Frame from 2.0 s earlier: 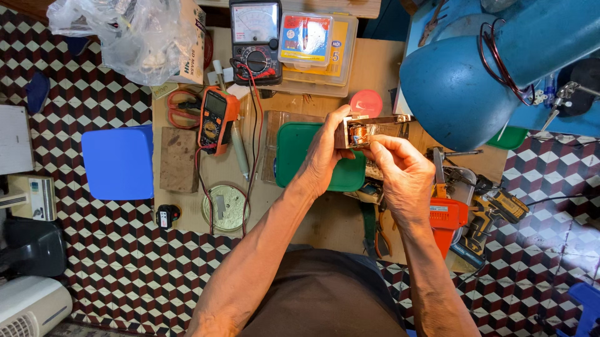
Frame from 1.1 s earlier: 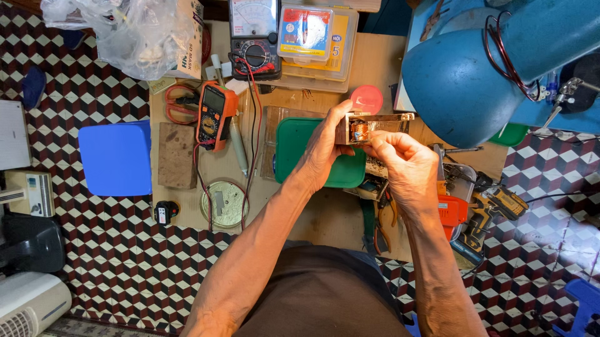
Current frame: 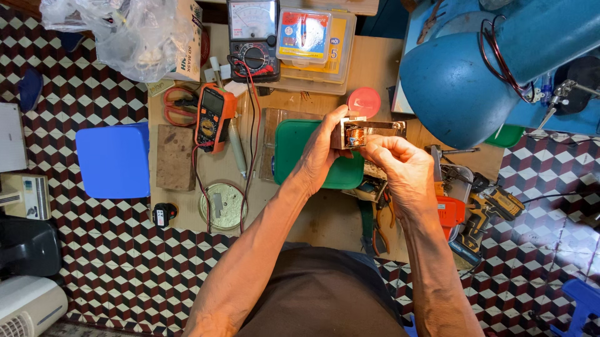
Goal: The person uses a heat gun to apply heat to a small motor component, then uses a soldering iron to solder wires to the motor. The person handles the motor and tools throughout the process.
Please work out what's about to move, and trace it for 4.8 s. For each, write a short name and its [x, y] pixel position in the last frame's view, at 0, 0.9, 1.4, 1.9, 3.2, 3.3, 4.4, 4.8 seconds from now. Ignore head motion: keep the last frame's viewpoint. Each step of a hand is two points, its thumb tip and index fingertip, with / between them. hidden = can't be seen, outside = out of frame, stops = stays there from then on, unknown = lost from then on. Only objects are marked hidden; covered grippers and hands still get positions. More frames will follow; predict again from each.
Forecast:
small transformer with copper coil and prongs: [352, 135] [351, 137] [351, 139] [351, 139] [341, 161] [337, 162] [297, 178] [304, 190]
left hand: [338, 110]/[358, 116] [337, 113]/[357, 117] [337, 114]/[358, 118] [337, 115]/[358, 118] [325, 134]/[343, 149] [322, 137]/[340, 150] [272, 157]/[311, 166] [285, 164]/[315, 177]
right hand: [374, 147]/[368, 145] [372, 147]/[368, 143] [379, 148]/[371, 144] [373, 146]/[366, 143] [371, 172]/[369, 164] [402, 171]/[399, 165] [363, 221]/[380, 213] [368, 215]/[384, 213]

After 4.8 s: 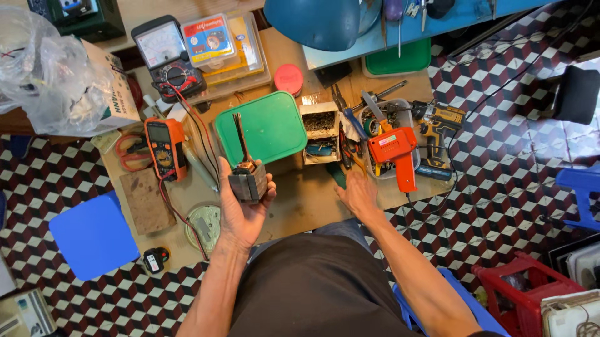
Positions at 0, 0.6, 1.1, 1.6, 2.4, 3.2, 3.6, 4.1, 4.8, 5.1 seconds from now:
small transformer with copper coil and prongs: [247, 180] [251, 169] [265, 149] [275, 127] [279, 129] [276, 128] [281, 128] stops
orange-handled knife: [379, 116] [385, 126] [394, 141] [324, 167] [331, 171] [299, 151] [287, 152] [288, 151] [277, 141] [269, 141]
left hand: [218, 162]/[254, 165] [229, 161]/[253, 156] [253, 143]/[268, 139] [293, 132]/[268, 120] [299, 132]/[272, 116] [295, 132]/[270, 116] [300, 134]/[272, 113] [302, 135]/[275, 116] stops
right hand: [335, 187]/[349, 179] [378, 112]/[379, 111] [398, 113]/[390, 96] [333, 129]/[312, 120] [336, 129]/[312, 120] [328, 125]/[312, 114] [315, 132]/[303, 120] [316, 134]/[303, 125] [322, 128]/[306, 122] [316, 133]/[304, 125]

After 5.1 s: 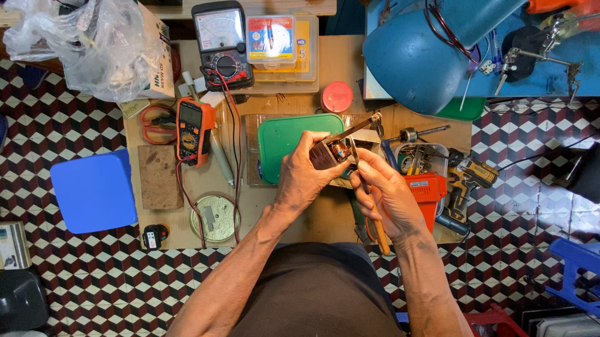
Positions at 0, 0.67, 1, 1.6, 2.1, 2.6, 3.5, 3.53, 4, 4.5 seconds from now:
small transformer with copper coil and prongs: [333, 152] [322, 153] [312, 154] [320, 149] [328, 148] [328, 150] stops
orange-handled knife: [371, 201] [442, 192] [437, 186] [365, 215] stops
green-handled utility knife: [359, 217] [359, 217] [359, 217] [394, 209] [431, 201] [418, 188] [381, 201] [380, 201] [368, 204] [367, 206]
left hand: [349, 162]/[327, 139] [339, 164]/[319, 141] [326, 163]/[309, 143] [334, 161]/[318, 140] [341, 158]/[324, 137] [344, 162]/[325, 142] [346, 159]/[326, 130] [346, 159]/[326, 130] [351, 163]/[330, 137] [349, 165]/[328, 140]
right hand: [366, 165]/[351, 152] [415, 166]/[405, 155] [407, 170]/[422, 154] [355, 203]/[366, 194] [445, 198]/[412, 184] [412, 191]/[402, 190] [388, 165]/[365, 142] [385, 167]/[363, 143] [369, 169]/[350, 147] [362, 173]/[350, 150]

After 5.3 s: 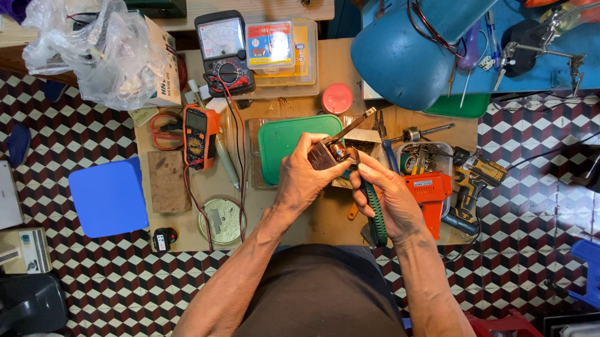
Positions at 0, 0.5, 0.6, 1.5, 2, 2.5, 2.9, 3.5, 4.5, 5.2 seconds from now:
green-handled utility knife: [371, 201] [380, 200] [378, 200] [380, 198] [391, 198] [379, 203] [378, 204] [389, 201] [374, 205] [385, 200]
left hand: [349, 163]/[327, 141] [346, 164]/[330, 143] [348, 164]/[335, 142] [348, 164]/[339, 148] [351, 165]/[337, 145] [353, 166]/[336, 141] [352, 166]/[337, 142] [353, 166]/[336, 141] [346, 168]/[330, 131] [347, 168]/[329, 134]
right hand: [367, 167]/[350, 151] [375, 172]/[360, 150] [373, 175]/[358, 152] [373, 172]/[356, 153] [389, 167]/[374, 148] [374, 176]/[362, 154] [372, 178]/[360, 154] [386, 170]/[369, 150] [368, 174]/[358, 153] [384, 166]/[369, 147]

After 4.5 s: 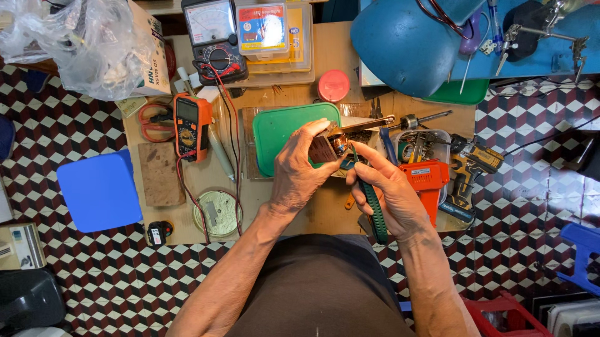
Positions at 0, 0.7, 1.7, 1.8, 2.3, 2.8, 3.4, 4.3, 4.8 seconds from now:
small transformer with copper coil and prongs: [330, 146] [328, 147] [326, 147] [324, 146] [335, 154] stops
green-handled utility knife: [370, 197] [382, 192] [379, 192] [383, 192] [376, 194] [373, 193] [380, 190] stops
left hand: [341, 159]/[325, 122] [342, 160]/[324, 125] [345, 158]/[324, 129] [344, 156]/[325, 130] [338, 145]/[341, 143] [336, 143]/[344, 147] [337, 146]/[344, 150] stops
right hand: [364, 166]/[354, 143] [381, 157]/[365, 138] [373, 160]/[357, 142] [378, 159]/[361, 140] [367, 169]/[355, 139] [363, 168]/[352, 140] [376, 164]/[362, 141] [365, 170]/[354, 144] [373, 166]/[357, 144]

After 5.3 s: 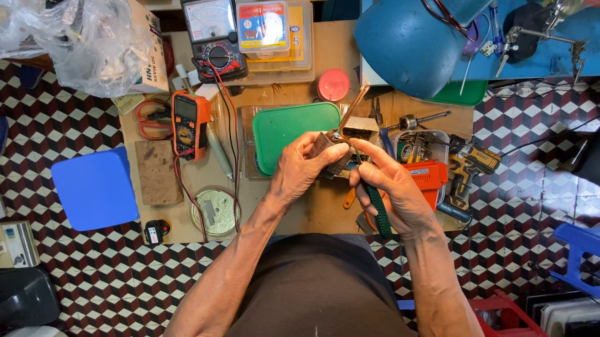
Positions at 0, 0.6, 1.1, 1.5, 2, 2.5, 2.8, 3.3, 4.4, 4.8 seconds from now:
green-handled utility knife: [373, 195] [379, 191] [391, 189] [381, 191] [377, 192] [377, 193] [377, 193] [381, 191] [377, 193] [390, 190]
left hand: [340, 149]/[337, 140] [337, 148]/[332, 138] [320, 130]/[336, 140] [335, 134]/[344, 139] [348, 144]/[344, 153] [350, 145]/[343, 152] [351, 147]/[343, 152] [351, 147]/[343, 152] [354, 152]/[343, 145] [352, 149]/[342, 144]
right hand: [366, 167]/[352, 141] [374, 162]/[360, 139] [389, 160]/[377, 135] [375, 162]/[368, 134] [368, 164]/[364, 136] [369, 165]/[364, 138] [369, 166]/[364, 140] [375, 162]/[364, 140] [372, 165]/[363, 140] [390, 159]/[379, 134]

